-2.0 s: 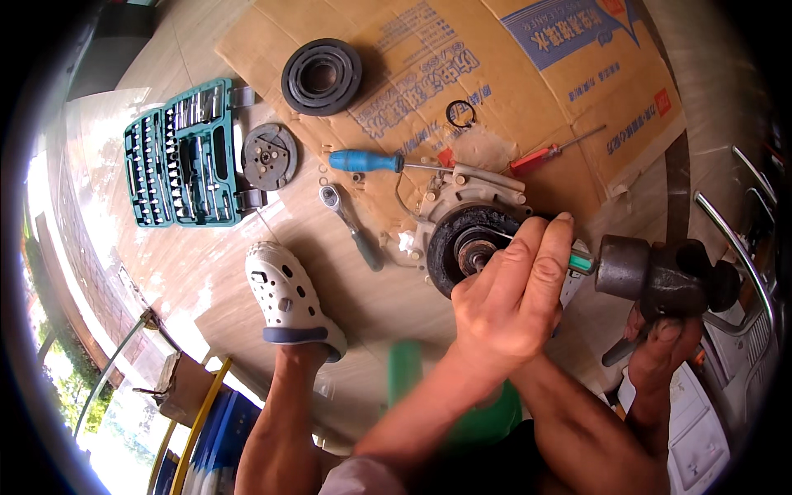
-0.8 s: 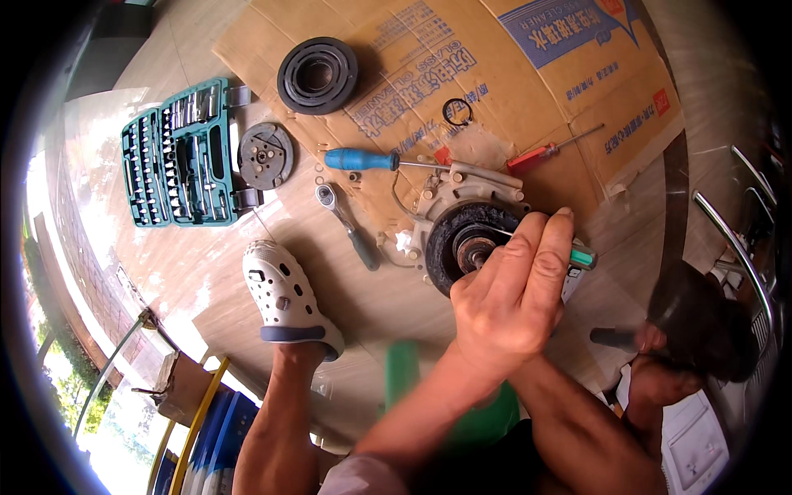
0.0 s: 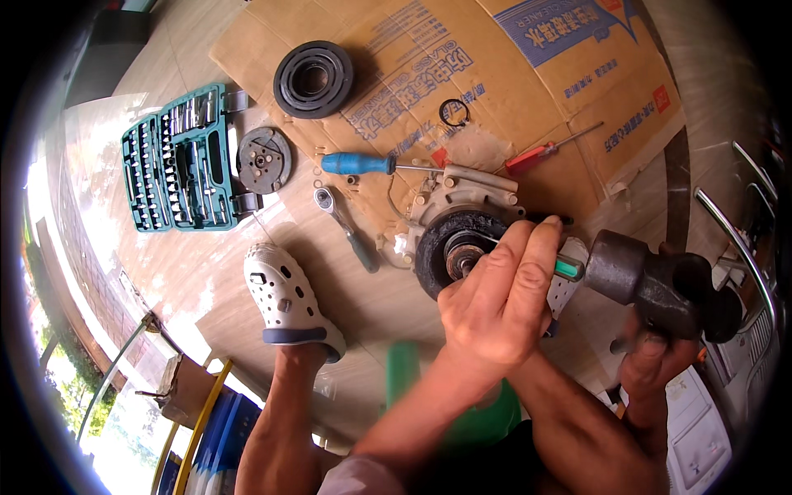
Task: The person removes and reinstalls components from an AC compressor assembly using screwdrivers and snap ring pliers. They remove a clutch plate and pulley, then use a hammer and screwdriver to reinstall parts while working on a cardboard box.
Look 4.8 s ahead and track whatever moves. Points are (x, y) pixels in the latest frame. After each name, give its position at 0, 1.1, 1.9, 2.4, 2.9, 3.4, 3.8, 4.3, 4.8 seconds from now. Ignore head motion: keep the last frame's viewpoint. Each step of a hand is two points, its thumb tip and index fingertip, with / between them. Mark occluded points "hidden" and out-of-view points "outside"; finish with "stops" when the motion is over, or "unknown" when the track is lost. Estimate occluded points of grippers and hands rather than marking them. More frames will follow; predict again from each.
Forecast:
ball-peen hammer: (662, 295) (656, 305) (672, 291) (667, 286) (669, 300) (669, 293) (708, 341) (706, 313) (693, 298)
green-handled screwdriver: (562, 266) (556, 265) (579, 254) (574, 261) (572, 260) (570, 261) (582, 257) stops
left hand: (516, 260)/(549, 213) (508, 258)/(545, 209) (535, 258)/(560, 205) (536, 262)/(552, 212) (538, 264)/(554, 210) (536, 271)/(554, 209) (542, 267)/(562, 203) (540, 262)/(556, 203) (541, 272)/(554, 206)
right hand: (644, 349)/(652, 270) (642, 365)/(660, 286) (679, 349)/(655, 292) (659, 343)/(659, 270) (626, 365)/(682, 267) (653, 359)/(669, 265) (709, 395)/(686, 301) (734, 356)/(669, 319) (718, 356)/(673, 311)

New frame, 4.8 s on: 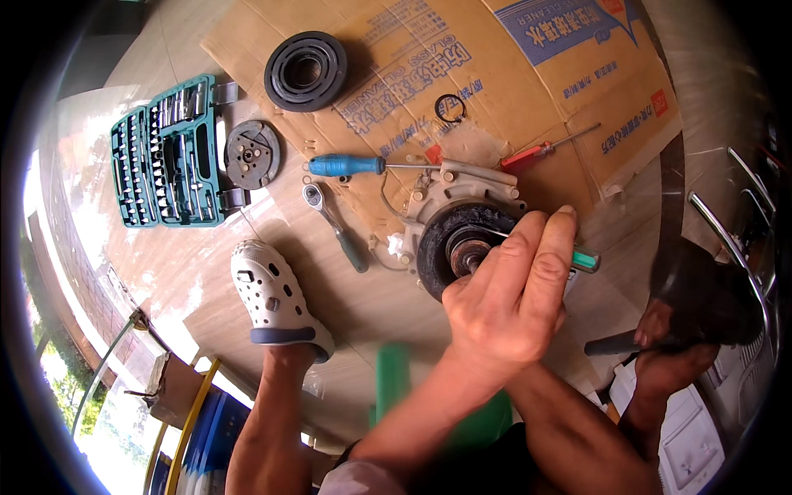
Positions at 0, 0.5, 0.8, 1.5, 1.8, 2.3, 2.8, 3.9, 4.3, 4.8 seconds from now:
ball-peen hammer: (691, 304) (666, 281) (652, 267) (596, 253) (594, 231) (576, 222) stops
green-handled screwdriver: (578, 260) (576, 256) (576, 260) (569, 260) (556, 277) (538, 259) (552, 258) (534, 264) (538, 274) (460, 246)
left hand: (540, 276)/(556, 208) (533, 265)/(556, 204) (529, 258)/(557, 204) (521, 246)/(542, 195) (520, 268)/(529, 229) (527, 282)/(524, 252) (435, 305)/(373, 269) (510, 313)/(397, 226) (510, 317)/(398, 227) (507, 307)/(401, 225)
right hand: (715, 362)/(670, 316) (681, 326)/(650, 299) (660, 283)/(640, 267) (598, 199)/(586, 223) (593, 218)/(605, 204) (550, 285)/(558, 243) (578, 281)/(596, 241) (555, 291)/(571, 256) (549, 319)/(574, 277) (501, 272)/(475, 239)

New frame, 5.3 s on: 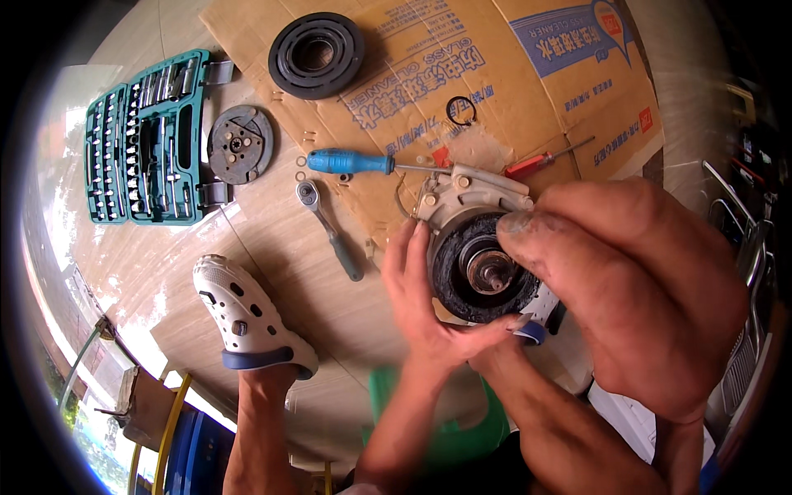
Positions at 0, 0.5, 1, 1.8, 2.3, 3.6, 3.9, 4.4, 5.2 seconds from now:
green-handled screwdriver: (488, 248) (454, 246) (419, 244) (414, 228) (384, 259) (404, 267) (405, 263) (404, 261) (272, 246)
left hand: (526, 318)/(418, 228) (514, 324)/(417, 227) (427, 297)/(399, 206) (448, 242)/(421, 187) (370, 271)/(321, 218) (413, 273)/(375, 229) (407, 266)/(368, 224) (430, 250)/(386, 206) (243, 227)/(247, 158)
right hand: (540, 285)/(516, 235) (491, 293)/(469, 227) (495, 261)/(451, 208) (591, 243)/(602, 231) (572, 237)/(580, 237) (571, 236)/(578, 237) (571, 236)/(577, 238) stops

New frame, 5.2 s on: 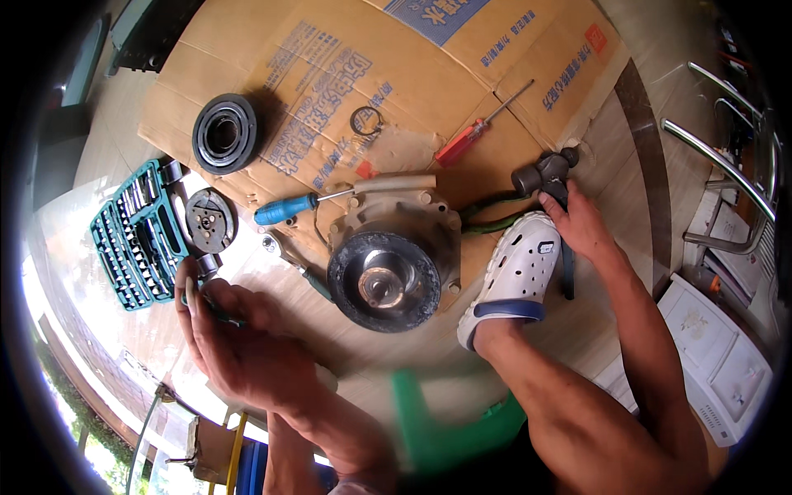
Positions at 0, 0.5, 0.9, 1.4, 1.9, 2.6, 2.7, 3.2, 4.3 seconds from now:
green-handled screwdriver: (217, 309) (277, 98) (339, 80) (341, 112) stops
AC compressor: (394, 260) (394, 260) (394, 260) (394, 260) (391, 258) (393, 252) (396, 252) (402, 247) (429, 220)
left hand: (193, 305)/(189, 255) (296, 98)/(287, 81) (349, 96)/(334, 67) (240, 338)/(234, 309) (274, 269)/(268, 254) (361, 306)/(344, 268) (361, 306)/(345, 268) (359, 301)/(343, 263) (376, 295)/(357, 252)
right hand: (542, 197)/(557, 188) (508, 197)/(514, 176) (449, 233)/(448, 199) (447, 228)/(441, 205) (461, 225)/(456, 204) (452, 206)/(457, 164) (455, 206)/(453, 163) (462, 204)/(451, 165) (483, 174)/(470, 146)

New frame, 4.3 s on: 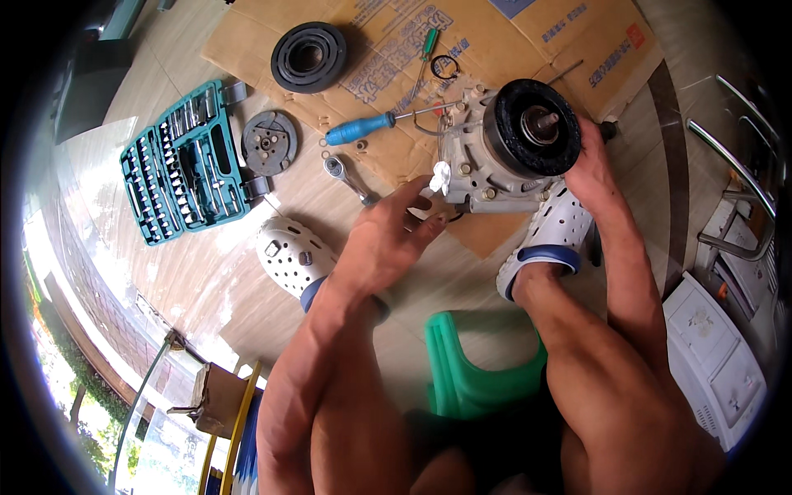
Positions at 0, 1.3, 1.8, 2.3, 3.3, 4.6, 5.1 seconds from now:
AC compressor: (505, 148) (506, 116) (508, 104) (507, 101) (467, 171) (459, 175) (453, 176)
left hand: (441, 220)/(423, 183) (460, 202)/(440, 190) (470, 182)/(450, 188) (462, 177)/(449, 187) (447, 224)/(397, 155) (459, 220)/(418, 121) (452, 206)/(418, 123)
right hand: (544, 125)/(533, 101) (547, 81)/(530, 85) (546, 74)/(527, 73) (547, 75)/(527, 74) (515, 156)/(512, 120) (452, 212)/(453, 103) (442, 208)/(449, 108)

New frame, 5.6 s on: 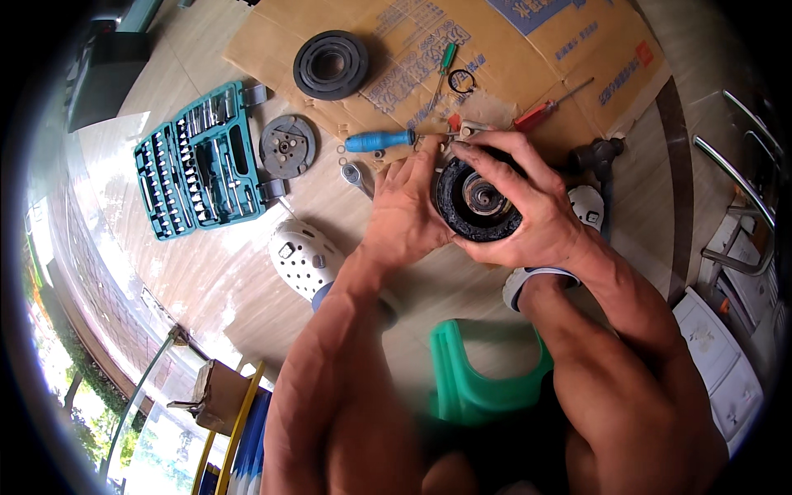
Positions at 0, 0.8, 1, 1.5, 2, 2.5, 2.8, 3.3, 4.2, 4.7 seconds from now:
AC compressor: (476, 189) (474, 190) (477, 189) (476, 191) (480, 191) (470, 188) (461, 176) (479, 197) (478, 202) (500, 198)
green plastic stool: (483, 385) (483, 385) (483, 385) (483, 385) (483, 385) (483, 385) (483, 385) (470, 389) (569, 353) hidden
left hand: (465, 216)/(440, 136) (464, 220)/(435, 135) (470, 226)/(436, 134) (471, 230)/(430, 137) (475, 231)/(430, 138) (474, 239)/(431, 131) (470, 237)/(415, 127) (466, 231)/(429, 139) (459, 234)/(448, 138) (475, 238)/(452, 139)
right hand: (466, 220)/(458, 144) (460, 224)/(481, 112) (467, 234)/(495, 113) (553, 186)/(566, 155) (544, 202)/(550, 178) (569, 205)/(576, 185) (589, 293)/(591, 280) (509, 271)/(514, 267) (598, 333)/(603, 336) (618, 185)/(627, 173)

